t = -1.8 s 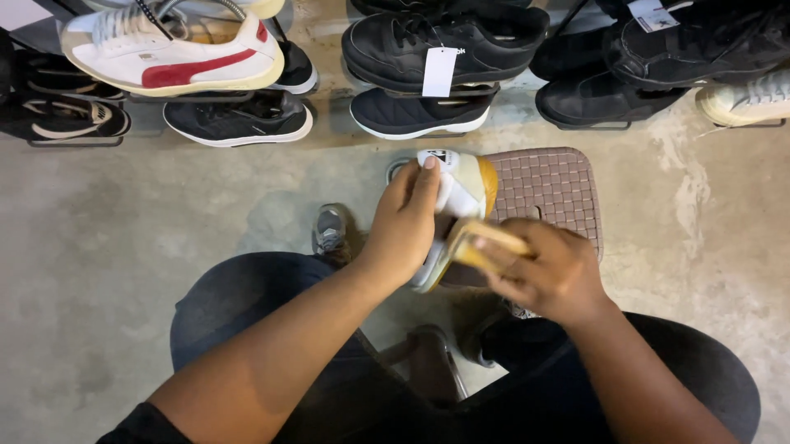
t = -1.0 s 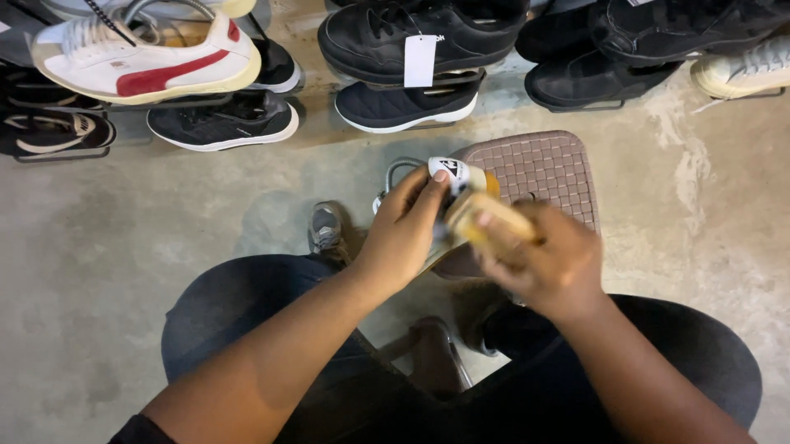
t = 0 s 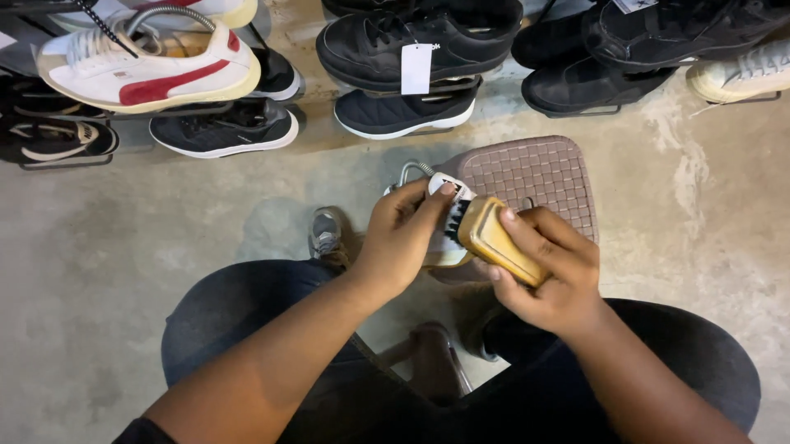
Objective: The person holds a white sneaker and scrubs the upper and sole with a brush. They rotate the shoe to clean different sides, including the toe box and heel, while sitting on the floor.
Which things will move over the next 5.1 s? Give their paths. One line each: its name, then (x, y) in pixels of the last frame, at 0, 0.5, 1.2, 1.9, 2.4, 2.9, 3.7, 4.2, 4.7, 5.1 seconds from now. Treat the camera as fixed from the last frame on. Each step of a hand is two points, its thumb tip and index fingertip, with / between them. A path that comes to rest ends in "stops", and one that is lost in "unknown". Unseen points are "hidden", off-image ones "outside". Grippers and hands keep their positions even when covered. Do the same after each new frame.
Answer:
white sneaker with black triangle logo and gum sole: (442, 224) (439, 227) (432, 225) (424, 227) (421, 228) (416, 223) (444, 241) (459, 231) (451, 231) (451, 234)
wooden shoe brush with black bristles: (500, 241) (501, 223) (494, 238) (492, 242) (489, 229) (496, 243) (507, 234) (527, 210) (512, 238) (507, 236)
left hand: (454, 179)/(459, 212) (445, 190)/(442, 221) (433, 176)/(427, 209) (407, 194)/(407, 231) (401, 205)/(408, 231) (392, 204)/(400, 229) (450, 211)/(443, 249) (454, 220)/(474, 236) (452, 228)/(481, 240) (452, 231)/(478, 243)
right hand: (492, 265)/(502, 213) (503, 244)/(508, 193) (492, 257)/(494, 222) (489, 266)/(499, 211) (495, 250)/(499, 207) (509, 265)/(513, 203) (508, 261)/(526, 202) (527, 225)/(538, 179) (505, 258)/(504, 212) (500, 255)/(498, 213)

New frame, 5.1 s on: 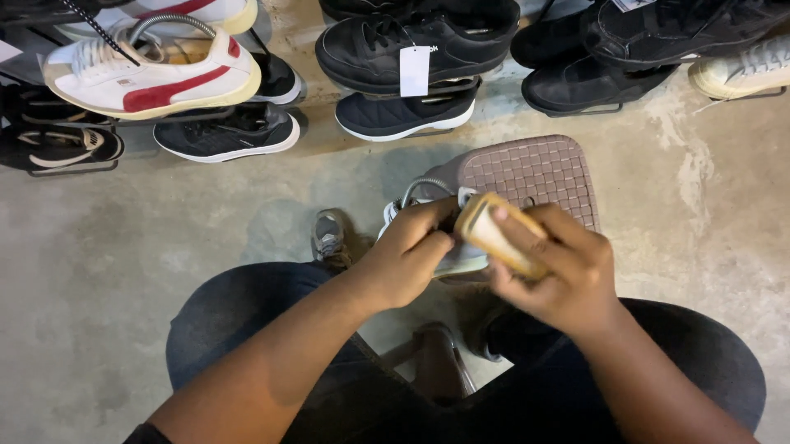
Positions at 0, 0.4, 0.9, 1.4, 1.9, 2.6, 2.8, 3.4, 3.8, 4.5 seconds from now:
white sneaker with black triangle logo and gum sole: (447, 234) (460, 242) (434, 235) (432, 235) (446, 234) (453, 237) (445, 226) (426, 202) (425, 200) (432, 197)
wooden shoe brush with black bristles: (504, 236) (512, 217) (495, 226) (491, 247) (508, 218) (507, 216) (510, 221) (491, 237) (501, 218) (492, 231)
left hand: (448, 231)/(474, 243) (449, 229)/(461, 249) (422, 206)/(441, 205) (426, 212)/(437, 221) (440, 214)/(457, 240) (456, 217)/(449, 250) (438, 193)/(436, 226) (428, 177)/(422, 189) (427, 171)/(423, 182) (435, 169)/(434, 186)
right hand: (497, 255)/(494, 213) (511, 241)/(517, 186) (495, 248)/(506, 195) (490, 274)/(501, 222) (509, 237)/(516, 192) (509, 239)/(512, 185) (510, 241)/(520, 185) (487, 254)/(499, 213) (499, 237)/(518, 190) (486, 256)/(512, 209)

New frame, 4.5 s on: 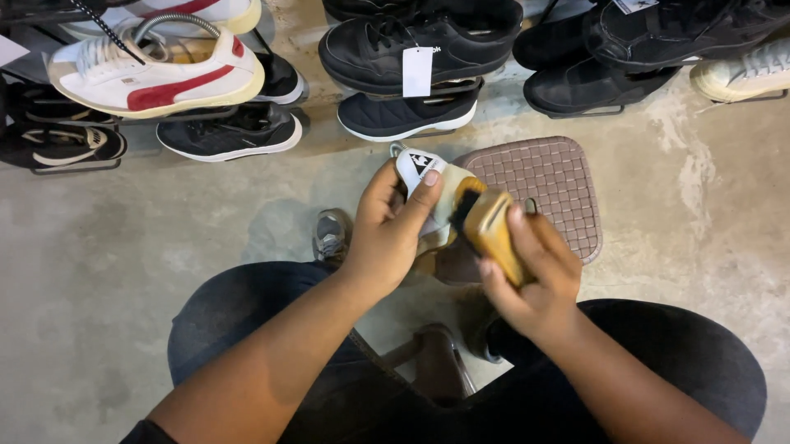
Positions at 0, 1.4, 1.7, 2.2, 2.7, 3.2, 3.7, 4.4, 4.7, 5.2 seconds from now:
white sneaker with black triangle logo and gum sole: (434, 200) (428, 222) (431, 223) (477, 225) (597, 290) (457, 223) (461, 251) (456, 210) (470, 218) (471, 212)
wooden shoe brush with black bristles: (494, 234) (496, 245) (491, 233) (539, 217) (672, 292) (533, 320) (467, 347) (467, 274) (478, 275) (490, 254)
left hand: (437, 172)/(437, 189) (434, 201)/(418, 233) (442, 207)/(417, 240) (556, 350)/(480, 334) (516, 355)/(540, 247) (455, 232)/(462, 214) (451, 259)/(458, 255) (446, 213)/(451, 214) (449, 223)/(453, 222) (446, 219)/(454, 219)
right hand: (488, 259)/(514, 212) (498, 268)/(515, 208) (492, 256)/(509, 201) (540, 217)/(490, 207) (618, 320)/(695, 240) (533, 345)/(573, 278) (456, 365)/(454, 324) (469, 299)/(470, 250) (474, 306)/(474, 264) (481, 284)/(485, 248)

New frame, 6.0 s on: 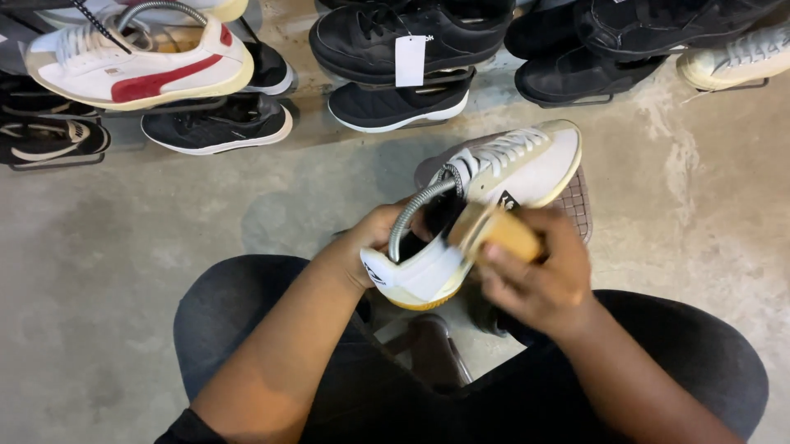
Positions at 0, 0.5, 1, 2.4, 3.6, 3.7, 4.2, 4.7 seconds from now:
white sneaker with black triangle logo and gum sole: (472, 207) (464, 210) (455, 188) (446, 185) (464, 202) (469, 202) (473, 193) (502, 221)
wooden shoe brush with black bristles: (496, 237) (510, 223) (471, 274) (508, 222) (516, 216) (507, 237) (633, 157) (631, 186)
left hand: (429, 232)/(445, 222) (431, 226)/(443, 220) (423, 216)/(425, 208) (425, 223)/(425, 213) (427, 224)/(439, 218) (431, 224)/(442, 217) (418, 229)/(438, 219) (433, 262)/(446, 250)
right hand: (486, 267)/(487, 247) (497, 255)/(504, 214) (475, 309)/(464, 289) (497, 248)/(502, 214) (501, 239)/(510, 208) (494, 273)/(499, 246) (618, 180)/(623, 134) (593, 200)/(600, 139)

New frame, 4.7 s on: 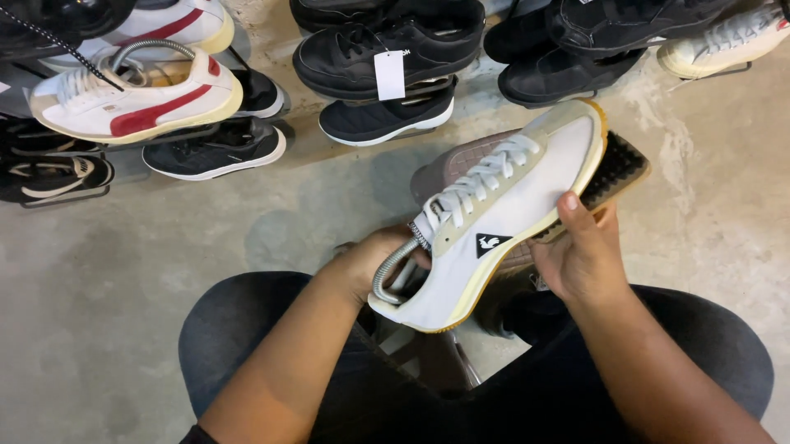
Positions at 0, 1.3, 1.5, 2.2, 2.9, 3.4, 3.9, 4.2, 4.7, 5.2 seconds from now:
white sneaker with black triangle logo and gum sole: (488, 222) (441, 201) (438, 207) (449, 212) (454, 204) (447, 199) (429, 199) (423, 195) (415, 191) (420, 195)
wooden shoe brush with black bristles: (605, 179) (457, 271) (476, 229) (490, 213) (498, 208) (487, 238) (454, 289) (471, 274) (460, 280) (490, 210)
left hand: (425, 267)/(438, 254) (414, 180)/(449, 200) (419, 185)/(449, 205) (434, 208)/(445, 195) (439, 183)/(452, 162) (424, 181)/(455, 175) (397, 167)/(441, 179) (389, 161)/(435, 175) (378, 156)/(418, 161) (388, 171)/(423, 187)
right hand: (569, 195)/(573, 136) (457, 285)/(454, 272) (463, 255)/(466, 229) (478, 233)/(481, 208) (486, 227)/(494, 195) (471, 259)/(482, 239) (450, 299)/(444, 295) (466, 292)/(462, 276) (456, 294)/(452, 283) (483, 226)/(481, 207)

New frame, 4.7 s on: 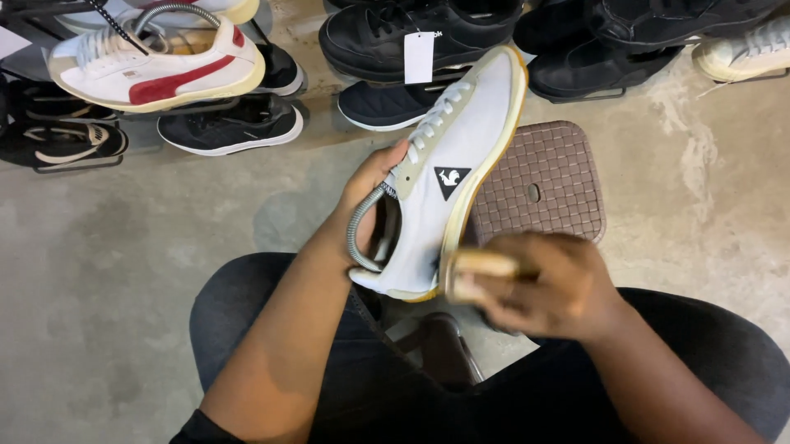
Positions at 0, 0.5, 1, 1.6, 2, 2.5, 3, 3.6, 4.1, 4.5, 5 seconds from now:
white sneaker with black triangle logo and gum sole: (442, 179) (447, 183) (448, 192) (475, 195) (490, 187) (494, 190) (502, 223) (539, 185) (520, 188) (501, 195) (471, 174)
wooden shoe brush with black bristles: (484, 274) (518, 203) (540, 200) (499, 241) (513, 238) (556, 199) (625, 180) (641, 183) (626, 190) (602, 183) (479, 209)
left hand: (407, 139)/(447, 147) (416, 156)/(449, 175) (418, 153)/(458, 175) (458, 182)/(467, 157) (458, 201)/(469, 143) (461, 222)/(476, 155) (468, 232)/(498, 191) (460, 199)/(459, 188) (473, 195)/(467, 200) (457, 185)/(462, 195) (426, 188)/(434, 192)
right hand: (479, 287)/(475, 275) (507, 220)/(508, 200) (516, 214)/(526, 196) (484, 252)/(494, 227) (501, 253)/(504, 234) (528, 215)/(558, 181) (594, 208)/(585, 145) (583, 169)/(649, 145) (577, 176)/(629, 154) (563, 169)/(603, 148) (471, 236)/(477, 210)

